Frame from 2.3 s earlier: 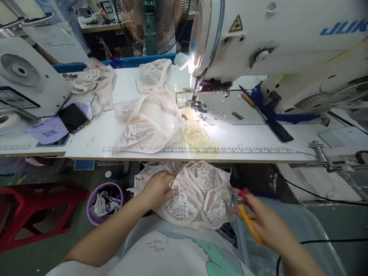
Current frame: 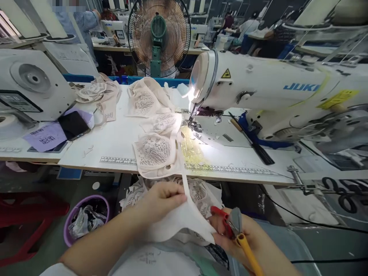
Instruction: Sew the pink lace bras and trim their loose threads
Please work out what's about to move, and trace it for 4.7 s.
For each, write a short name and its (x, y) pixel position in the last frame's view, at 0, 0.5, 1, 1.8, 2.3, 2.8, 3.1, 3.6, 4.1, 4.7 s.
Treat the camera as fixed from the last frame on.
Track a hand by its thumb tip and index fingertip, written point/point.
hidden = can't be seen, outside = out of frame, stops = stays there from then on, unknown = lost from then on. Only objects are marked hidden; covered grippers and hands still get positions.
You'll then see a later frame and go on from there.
orange and red scissors: (237, 232) (239, 241) (223, 212) (217, 199) (216, 211) (207, 201) (195, 204) (222, 214) (232, 212) (211, 218)
pink lace bra: (179, 219) (181, 227) (177, 231) (178, 224) (185, 209) (190, 215) (201, 219) (192, 213) (192, 211) (194, 225)
left hand: (187, 197)/(189, 205) (186, 213)/(178, 223) (184, 213)/(178, 221) (184, 213)/(181, 223) (176, 194)/(178, 179) (178, 204)/(184, 178) (185, 212)/(198, 188) (182, 195)/(177, 177) (188, 197)/(181, 182) (194, 213)/(197, 212)
right hand: (212, 233)/(228, 241) (216, 245)/(222, 247) (218, 232)/(225, 221) (215, 223)/(215, 209) (197, 208)/(202, 213) (197, 217)/(202, 213) (195, 214)/(200, 208) (204, 214)/(206, 209) (208, 206)/(213, 211) (190, 213)/(202, 215)

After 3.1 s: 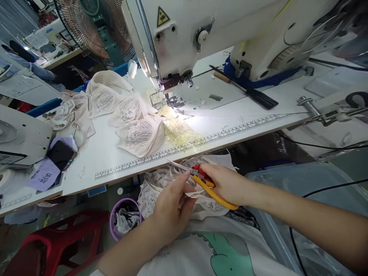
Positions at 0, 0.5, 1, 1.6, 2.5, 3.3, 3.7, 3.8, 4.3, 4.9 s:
orange and red scissors: (202, 182) (230, 184) (240, 178) (219, 192) (216, 172) (221, 176) (228, 172) (214, 170) (228, 157) (237, 152)
pink lace bra: (200, 204) (197, 197) (199, 193) (202, 207) (179, 196) (195, 196) (202, 195) (204, 197) (203, 193) (205, 192)
left hand: (191, 197)/(191, 173) (184, 181)/(174, 165) (189, 181)/(180, 168) (199, 195)/(204, 191) (180, 166)/(174, 171) (190, 176)/(185, 182) (199, 177)/(193, 185) (200, 177)/(195, 185) (188, 187)/(198, 190) (194, 192)/(199, 195)
right hand: (206, 192)/(209, 185) (211, 191)/(213, 184) (215, 180)/(222, 183) (198, 195)/(211, 192) (193, 196)/(186, 169) (202, 179)/(208, 178) (206, 178)/(210, 166) (200, 176)/(207, 169) (206, 164)/(213, 162) (214, 162)/(222, 160)

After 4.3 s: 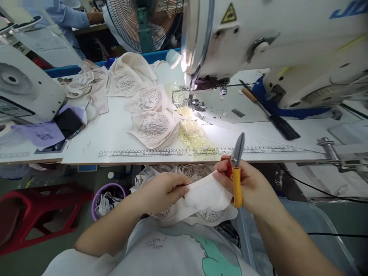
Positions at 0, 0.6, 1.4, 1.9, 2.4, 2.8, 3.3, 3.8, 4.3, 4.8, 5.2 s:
orange and red scissors: (236, 172) (247, 170) (246, 180) (243, 184) (255, 187) (257, 189) (226, 194) (213, 188) (254, 196) (275, 221) (271, 226)
pink lace bra: (201, 199) (203, 198) (201, 202) (201, 196) (207, 195) (206, 197) (202, 204) (177, 196) (202, 203) (211, 209) (211, 205)
left hand: (187, 189)/(196, 195) (192, 195)/(196, 199) (180, 192)/(187, 198) (189, 178)/(191, 183) (195, 176)/(197, 175) (197, 175)/(190, 177) (203, 185)/(201, 190) (192, 175)/(189, 178) (222, 180)/(213, 180) (224, 192)/(221, 199) (222, 189)/(214, 197)
right hand: (213, 172)/(218, 173) (220, 173)/(228, 174) (218, 183)/(223, 185) (221, 176)/(223, 176) (227, 181)/(233, 180) (227, 182)/(233, 183) (209, 186)/(212, 185) (193, 187)/(198, 178) (223, 187)/(230, 189) (290, 246)/(258, 231) (251, 242)/(275, 231)

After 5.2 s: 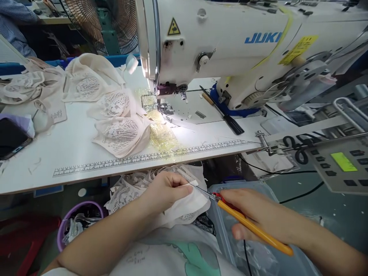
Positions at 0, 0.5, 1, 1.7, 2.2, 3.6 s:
orange and red scissors: (233, 212) (231, 211) (210, 205) (209, 213) (206, 213) (201, 197)
pink lace bra: (185, 205) (186, 205) (180, 202) (178, 202) (177, 202) (172, 207)
left hand: (193, 188)/(188, 196) (195, 188)/(189, 197) (186, 185)/(181, 187) (179, 182)/(175, 184) (180, 181)/(175, 183) (182, 185)/(176, 180)
right hand: (220, 232)/(237, 215) (214, 212)/(235, 213) (207, 223)/(211, 206) (196, 228)/(214, 215) (195, 223)/(213, 218) (184, 192)/(191, 189)

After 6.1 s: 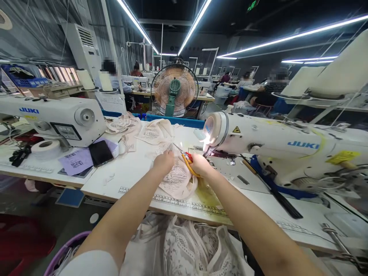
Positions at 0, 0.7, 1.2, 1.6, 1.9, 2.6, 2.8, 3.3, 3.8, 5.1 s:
orange and red scissors: (187, 159) hidden hidden outside outside (257, 267) (251, 243) (211, 252) outside outside
pink lace bra: (175, 176) outside outside outside outside outside outside outside outside outside
pink lace bra: hidden (161, 203) (170, 212) stops
left hand: (172, 159)/(170, 157) (75, 271)/(100, 264) (214, 262)/outside outside outside outside (197, 263)/outside outside (196, 250)/(199, 257) outside

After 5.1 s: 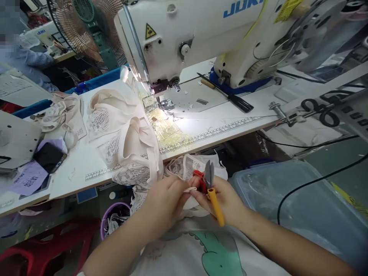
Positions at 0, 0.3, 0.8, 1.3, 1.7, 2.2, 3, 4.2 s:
orange and red scissors: (210, 192) (207, 194) (212, 193) (216, 185) (216, 177) (224, 172) (238, 185) (202, 174)
pink lace bra: (189, 201) (174, 203) (169, 206) (168, 203) (169, 200) (178, 198) (190, 197) (181, 185)
left hand: (189, 193)/(194, 191) (178, 187)/(172, 189) (174, 181)/(174, 186) (177, 166)/(178, 174) (175, 165)/(175, 173) (188, 168)/(183, 166) (193, 168)/(189, 149) (183, 168)/(180, 154)
right hand: (188, 194)/(194, 193) (187, 199)/(190, 191) (187, 191)/(194, 195) (195, 184)/(201, 178) (192, 175)/(197, 180) (201, 177)/(207, 177) (228, 202)/(243, 193) (190, 172)/(200, 176)

